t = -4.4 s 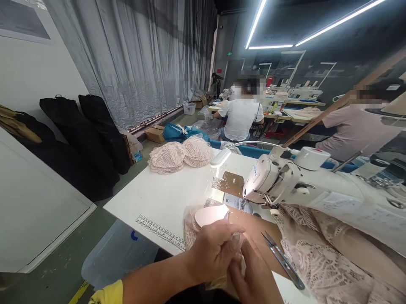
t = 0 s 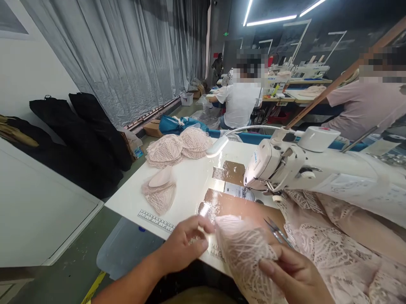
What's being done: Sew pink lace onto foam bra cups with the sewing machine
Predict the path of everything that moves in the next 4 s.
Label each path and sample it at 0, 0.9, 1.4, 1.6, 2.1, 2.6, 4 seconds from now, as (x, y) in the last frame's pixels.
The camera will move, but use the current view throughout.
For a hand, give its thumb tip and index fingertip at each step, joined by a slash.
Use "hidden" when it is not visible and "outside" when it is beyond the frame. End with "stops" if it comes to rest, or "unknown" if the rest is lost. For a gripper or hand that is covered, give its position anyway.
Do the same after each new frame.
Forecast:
pink lace foam bra cup: hidden (232, 263) (235, 257) (235, 254) (211, 195) (225, 196) (227, 192)
left hand: (212, 254)/(217, 242) (232, 249)/(231, 247) (238, 239)/(235, 244) (242, 243)/(239, 239) (215, 183)/(209, 191) (245, 213)/(238, 216) (242, 196)/(245, 192)

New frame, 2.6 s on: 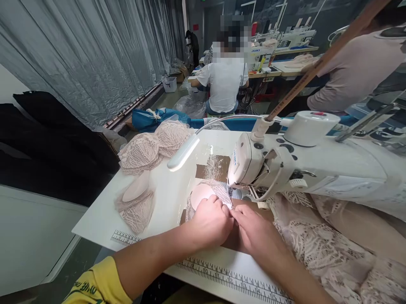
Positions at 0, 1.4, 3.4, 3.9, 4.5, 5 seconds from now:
pink lace foam bra cup: (135, 203) (135, 203) hidden (220, 254) (230, 274) (228, 263)
pink lace foam bra cup: (208, 201) (211, 194) (143, 206) stops
left hand: (230, 217)/(223, 220) (226, 197)/(230, 192) (175, 272)/(180, 220) outside/(214, 265) (191, 284)/(192, 270) (190, 251)/(201, 245)
right hand: (243, 219)/(231, 220) (247, 213)/(230, 200) unknown

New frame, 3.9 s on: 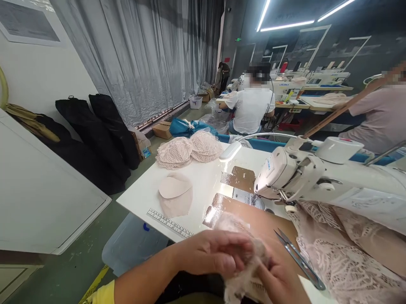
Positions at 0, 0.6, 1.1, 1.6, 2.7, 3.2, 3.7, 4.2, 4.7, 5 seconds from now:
pink lace foam bra cup: (241, 253) (248, 278) (247, 267) (234, 260) (246, 280) (242, 277) (245, 273) (232, 238) (228, 201) (227, 203)
left hand: (230, 258)/(245, 245) (221, 259)/(221, 250) (222, 232)/(231, 232) (221, 223)/(235, 222) (243, 270)/(235, 260) (250, 253)/(244, 247) (253, 241)/(249, 245) (234, 199)/(226, 208) (249, 214)/(251, 222) (253, 215)/(251, 221)
right hand: (250, 256)/(244, 264) (254, 258)/(264, 252) (262, 251)/(267, 251) (255, 250)/(252, 256) (250, 262)/(245, 263) (253, 244)/(256, 260) (255, 236)/(255, 246) (270, 228)/(263, 228) (268, 218)/(256, 214) (266, 223)/(251, 218)

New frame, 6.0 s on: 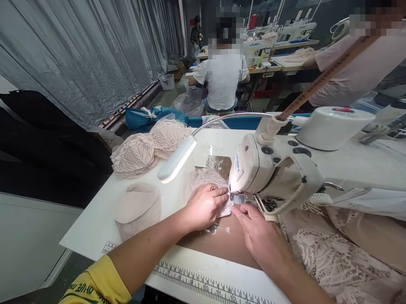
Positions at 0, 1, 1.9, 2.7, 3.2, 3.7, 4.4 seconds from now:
pink lace foam bra cup: (209, 193) (225, 254) (212, 228) (208, 225) stops
left hand: (224, 204)/(232, 197) (227, 244)/(232, 231) (216, 215)/(232, 204) (221, 230)/(217, 230) (218, 228)/(215, 233) (223, 241)/(232, 239) (225, 238)/(232, 234)
right hand: (249, 220)/(231, 207) (251, 223)/(234, 211) (247, 217)/(233, 208) (254, 234)/(241, 228) (249, 251)/(235, 237) (251, 260)/(233, 245) (257, 255)/(237, 240)

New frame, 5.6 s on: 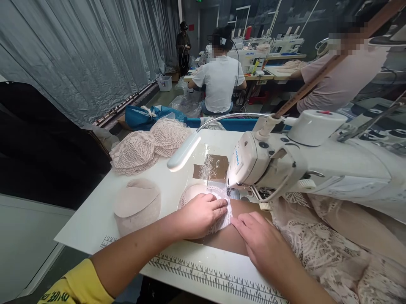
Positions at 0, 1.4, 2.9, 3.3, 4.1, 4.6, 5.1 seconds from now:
pink lace foam bra cup: (206, 205) (202, 183) (210, 216) (209, 213) (208, 208) (209, 195) (208, 188)
left hand: (218, 220)/(229, 210) (217, 197)/(227, 193) (219, 211)/(228, 199) (219, 214)/(229, 204) (221, 210)/(229, 201) (218, 207)/(229, 199) (218, 205)/(230, 198)
right hand: (251, 233)/(232, 226) (242, 209)/(228, 199) (242, 214)/(228, 207) (243, 215)/(229, 206) (241, 211)/(228, 201) stops

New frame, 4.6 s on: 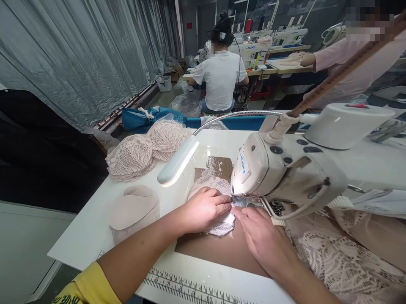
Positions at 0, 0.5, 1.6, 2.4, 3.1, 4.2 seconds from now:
pink lace foam bra cup: (211, 203) (211, 194) (209, 191) (208, 192) (207, 194) (203, 190)
left hand: (222, 216)/(234, 206) (222, 214)/(235, 206) (225, 221)/(234, 220) (228, 220)/(234, 210) (228, 232)/(228, 226) (224, 214)/(231, 210)
right hand: (248, 219)/(232, 209) (248, 219)/(232, 210) (247, 227)/(232, 219) (250, 223)/(232, 210) (253, 220)/(237, 206) (250, 218)/(233, 206)

